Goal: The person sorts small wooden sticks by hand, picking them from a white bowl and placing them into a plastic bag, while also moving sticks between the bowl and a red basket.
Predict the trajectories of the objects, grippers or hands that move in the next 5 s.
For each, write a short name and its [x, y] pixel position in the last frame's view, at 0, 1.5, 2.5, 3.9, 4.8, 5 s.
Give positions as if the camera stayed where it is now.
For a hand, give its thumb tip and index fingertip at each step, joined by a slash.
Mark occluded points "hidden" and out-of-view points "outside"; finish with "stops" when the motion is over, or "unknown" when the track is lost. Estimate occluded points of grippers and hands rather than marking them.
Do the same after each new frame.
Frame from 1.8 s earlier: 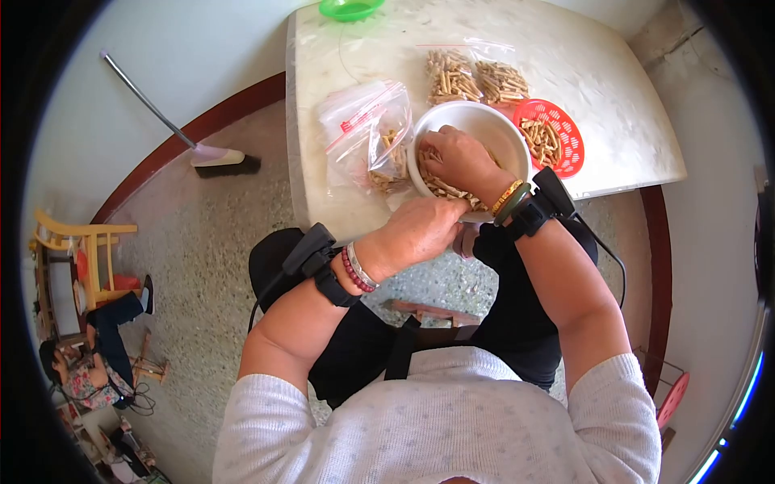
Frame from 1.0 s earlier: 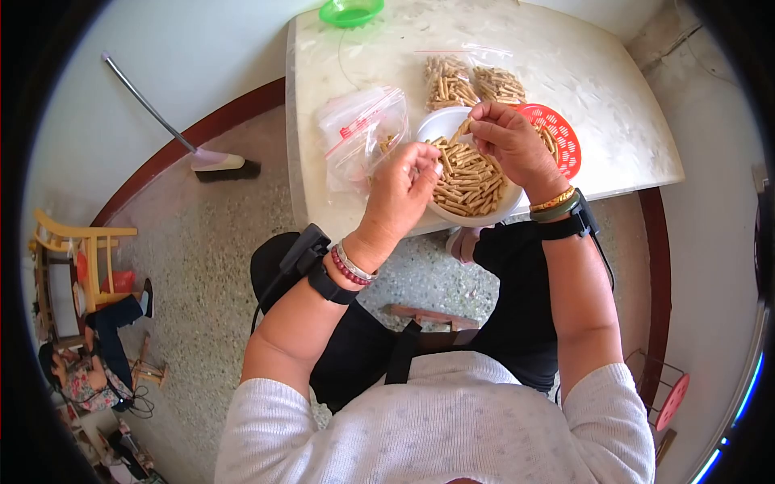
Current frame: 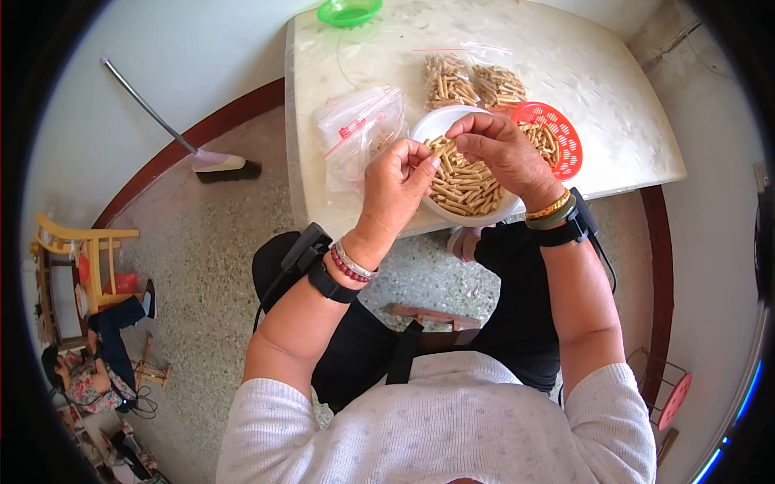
open clear zip bag of sticks: [378, 148] [378, 148] [375, 160] [399, 150] [391, 148] [391, 148]
small wooden stick: [443, 145] [456, 124] hidden hidden hidden hidden
left hand: [437, 158]/[433, 161] [396, 152]/[399, 135] [366, 123]/[368, 109] [387, 122]/[389, 109] [467, 195]/[480, 179] [466, 192]/[479, 175]
right hand: [459, 141]/[447, 136] [474, 122]/[468, 118] [393, 135]/[400, 126] [464, 114]/[457, 104] [476, 183]/[474, 164] [469, 186]/[468, 170]

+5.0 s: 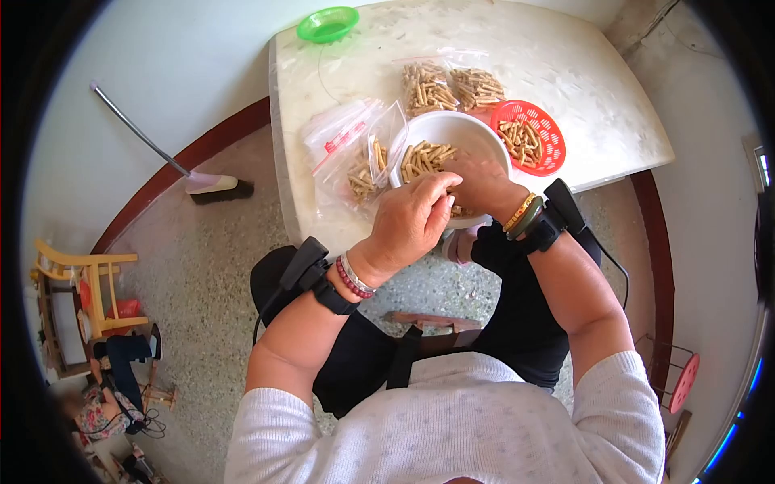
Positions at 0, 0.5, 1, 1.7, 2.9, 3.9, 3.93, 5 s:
small wooden stick: hidden [441, 176] [447, 158] [460, 137] [437, 161] [430, 160] [429, 159] [438, 148]
left hand: [446, 195]/[457, 177] [433, 185]/[438, 168] [428, 174]/[429, 151] [420, 165]/[419, 168] [424, 167]/[426, 159] [410, 154]/[420, 175] [410, 155]/[421, 175] [422, 167]/[423, 158]
right hand: [454, 189]/[451, 174] [451, 182]/[449, 175] [453, 167]/[449, 160] [461, 151]/[457, 145] [457, 157]/[450, 158] [443, 163]/[443, 157] [442, 158]/[442, 153] [445, 157]/[431, 149]

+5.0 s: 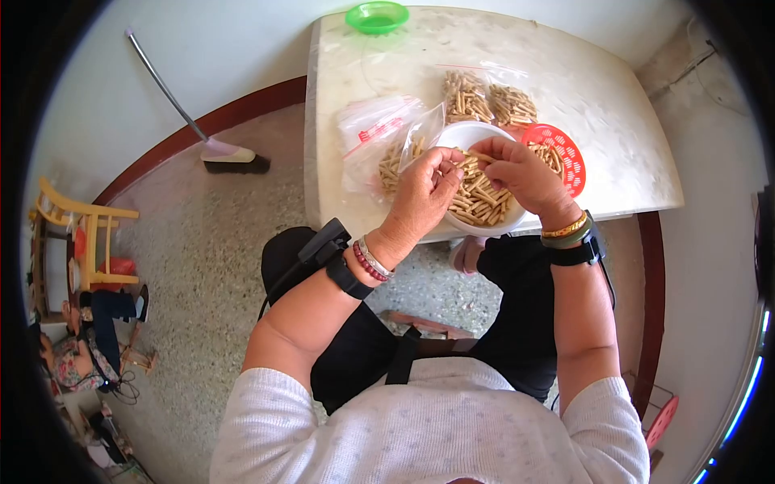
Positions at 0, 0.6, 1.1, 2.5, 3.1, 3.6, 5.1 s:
small wooden stick: [478, 156] [468, 168] [466, 164] [467, 166] [484, 149] [425, 152] hidden
left hand: [461, 170]/[462, 162] [453, 157]/[460, 173] [455, 159]/[457, 180] [451, 159]/[458, 181] [411, 127]/[402, 125] [413, 144]/[407, 135] [396, 135]/[395, 119]
right hand: [483, 166]/[470, 155] [468, 174]/[456, 168] [480, 167]/[476, 160] [483, 169]/[481, 163] [487, 147]/[487, 151] [446, 142]/[445, 135] [472, 114]/[471, 105]

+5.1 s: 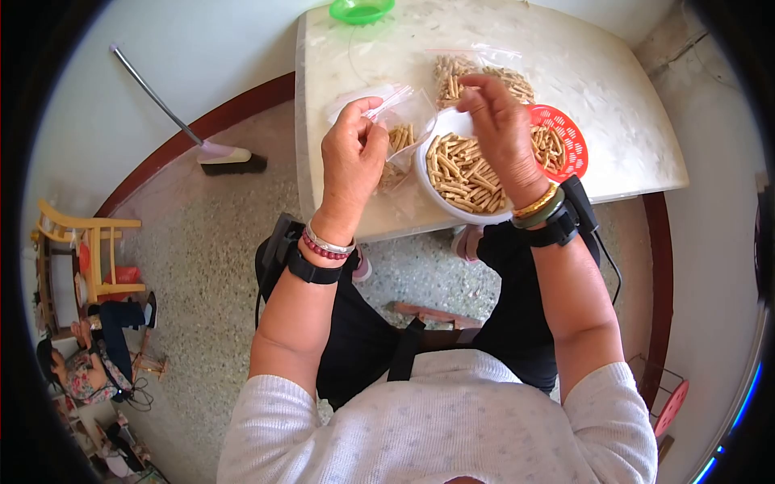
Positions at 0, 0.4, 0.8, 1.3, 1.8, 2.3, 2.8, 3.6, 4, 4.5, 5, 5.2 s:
open clear zip bag of sticks: [400, 139] [411, 138] [413, 137] [412, 137] [421, 125] [421, 125] [421, 125] [412, 138] [402, 143] [400, 138] [402, 139] [407, 136]
small wooden stick: hidden hidden hidden hidden [454, 134] [450, 137] [450, 138] [451, 122] [409, 132] hidden hidden hidden
left hand: [382, 126]/[381, 108] [408, 132]/[403, 116] [404, 130]/[397, 111] [392, 119]/[386, 96] [429, 142]/[430, 121] [434, 143]/[427, 134] [435, 142]/[427, 134] [408, 134]/[398, 124] [390, 122]/[388, 110] [389, 107]/[387, 90] [396, 116]/[392, 101] [400, 117]/[390, 98]
right hand: [461, 98]/[460, 88] [464, 157]/[464, 155] [453, 177]/[459, 166] [469, 153]/[472, 150] [468, 140]/[472, 131] [468, 150]/[470, 130] [465, 146]/[471, 135] [469, 126]/[474, 118] [427, 130]/[430, 124] [487, 117]/[487, 115] [485, 164]/[479, 160] [485, 160]/[482, 159]

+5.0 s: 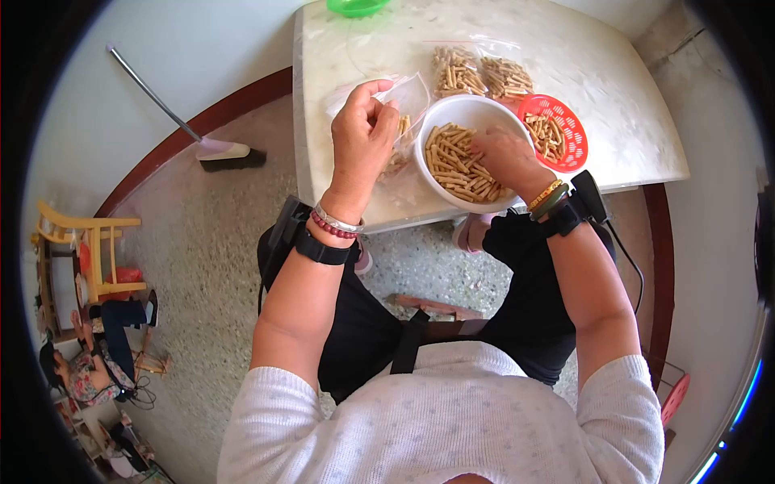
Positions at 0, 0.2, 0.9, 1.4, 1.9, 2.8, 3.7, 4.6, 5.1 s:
open clear zip bag of sticks: [401, 127] [405, 124] [411, 97] [411, 97] [411, 97] [401, 128] [409, 127] [409, 117] [409, 117]
small wooden stick: hidden hidden [442, 124] [442, 123] [448, 110] [420, 106] hidden hidden hidden
left hand: [394, 105]/[390, 90] [399, 106]/[388, 86] [432, 123]/[416, 121] [424, 119]/[413, 124] [421, 114]/[405, 106] [382, 114]/[380, 91] [397, 114]/[395, 96] [475, 166]/[475, 141] [459, 145]/[462, 139]
right hand: [485, 153]/[478, 150] [485, 149]/[482, 148] [462, 132]/[462, 121] [456, 134]/[460, 120] [466, 120]/[472, 114] [437, 109]/[441, 106] [494, 150]/[495, 149] [494, 141]/[496, 135] [482, 156]/[487, 140]

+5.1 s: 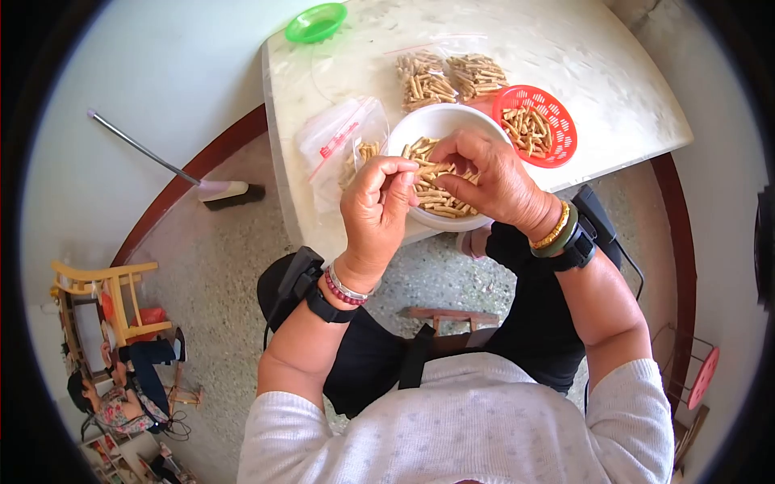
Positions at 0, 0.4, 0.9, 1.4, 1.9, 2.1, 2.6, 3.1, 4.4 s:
small wooden stick: [434, 168] [428, 168] [419, 168] [417, 169] [418, 170] [418, 167] [407, 128] hidden hidden
left hand: [411, 174]/[414, 166] [407, 176]/[405, 161] [402, 180]/[395, 159] [400, 182]/[393, 157] [398, 175]/[405, 165] [393, 174]/[401, 165] [355, 151]/[335, 137] [340, 150]/[332, 133] [368, 160]/[368, 138]
right hand: [440, 179]/[441, 162] [439, 177]/[443, 162] [436, 175]/[438, 158] [433, 175]/[436, 163] [435, 172]/[434, 160] [432, 173]/[432, 157] [420, 133]/[426, 124] [392, 124]/[385, 108] [431, 147]/[427, 157]

